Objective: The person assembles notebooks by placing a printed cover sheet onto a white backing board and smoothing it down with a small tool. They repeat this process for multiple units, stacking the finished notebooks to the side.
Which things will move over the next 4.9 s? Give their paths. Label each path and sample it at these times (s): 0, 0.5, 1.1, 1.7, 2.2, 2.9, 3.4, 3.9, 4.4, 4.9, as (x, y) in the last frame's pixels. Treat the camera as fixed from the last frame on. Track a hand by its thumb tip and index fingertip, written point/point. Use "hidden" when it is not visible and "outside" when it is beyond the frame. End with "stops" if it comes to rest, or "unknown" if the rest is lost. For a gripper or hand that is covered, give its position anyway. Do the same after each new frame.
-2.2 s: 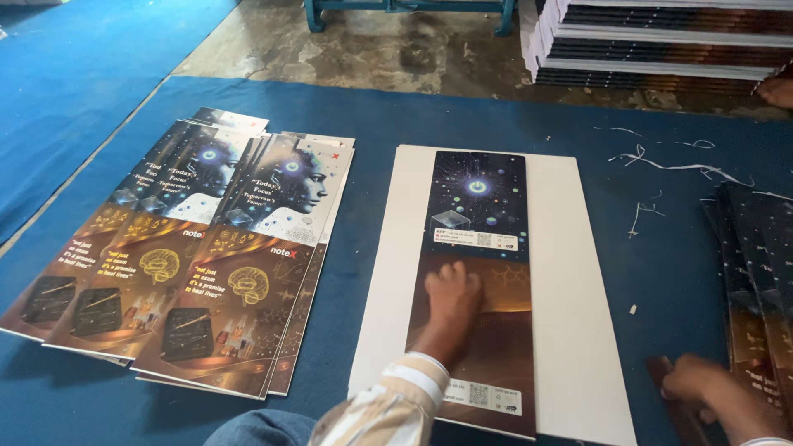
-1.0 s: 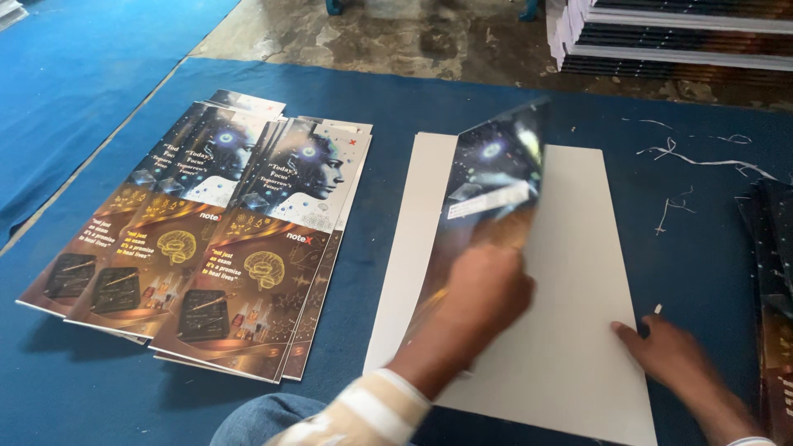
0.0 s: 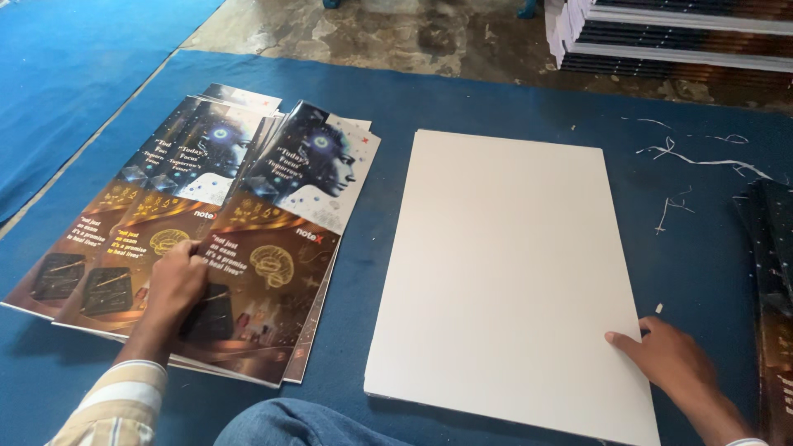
white sheets with printed blue and brown cover: (509, 276) (509, 276) (518, 275) (533, 267) (526, 271) stops
left hand: (196, 254)/(201, 244) (192, 270)/(187, 254) (378, 271)/(367, 254) (398, 282)/(382, 283) (404, 288)/(385, 278) (458, 386)/(469, 394) (435, 388)/(443, 384) (443, 388)/(433, 371) (425, 381)/(405, 371) (408, 375)/(393, 362)
right hand: (611, 338)/(648, 333) (612, 339)/(646, 340) (621, 325)/(649, 319) (639, 313)/(661, 307) (638, 307)/(651, 306) (633, 311)/(644, 308) (629, 316)/(649, 310) (622, 321)/(641, 312) (623, 322)/(644, 313) (624, 322)/(637, 314)

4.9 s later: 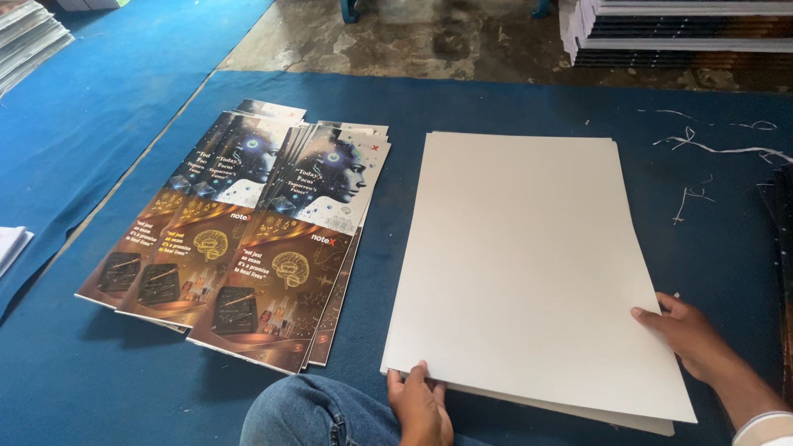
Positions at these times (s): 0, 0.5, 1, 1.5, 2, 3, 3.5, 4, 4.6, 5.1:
white sheets with printed blue and brown cover: (527, 264) (529, 264) (532, 258) (537, 262) (537, 264) (535, 263) (542, 269) (554, 268) (541, 259) (527, 257)
left hand: (417, 361)/(404, 350) (386, 329)/(393, 332) (402, 286)/(405, 298) (415, 300)/(410, 308) (395, 263)/(404, 273) (404, 237)/(410, 240) (428, 242)/(419, 233) (430, 245)/(427, 238) stops
right hand: (634, 311)/(650, 303) (633, 311)/(656, 303) (638, 303)/(656, 304) (644, 305)/(662, 310) (645, 307)/(652, 315) (652, 308)/(649, 317) (664, 301)/(681, 310) (680, 301)/(695, 294) (625, 234)/(644, 230) (531, 224)/(539, 213)

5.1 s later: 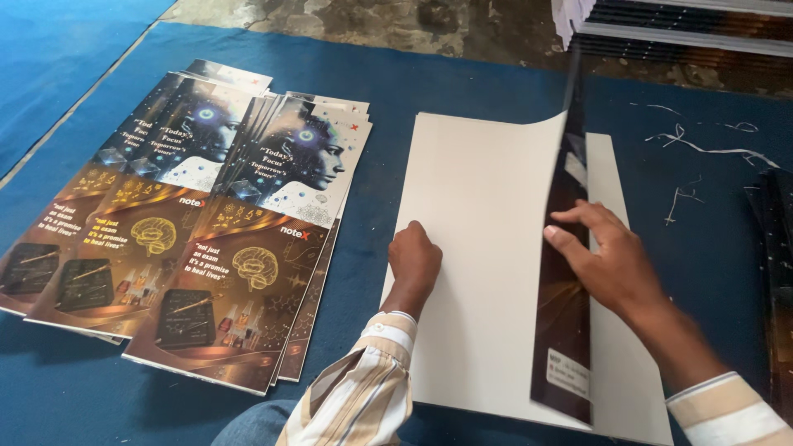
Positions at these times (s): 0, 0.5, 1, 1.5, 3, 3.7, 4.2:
white sheets with printed blue and brown cover: (535, 266) (517, 264) (509, 259) (500, 254) (494, 259) stops
left hand: (421, 243)/(421, 241) (427, 246)/(420, 243) (427, 248)/(421, 243) (417, 245)/(412, 225) (432, 247)/(417, 227) (422, 245)/(422, 224) (437, 248)/(443, 236)
right hand: (550, 233)/(556, 220) (522, 234)/(553, 179) (513, 235)/(521, 193) (488, 250)/(517, 200) (471, 256)/(497, 209) stops

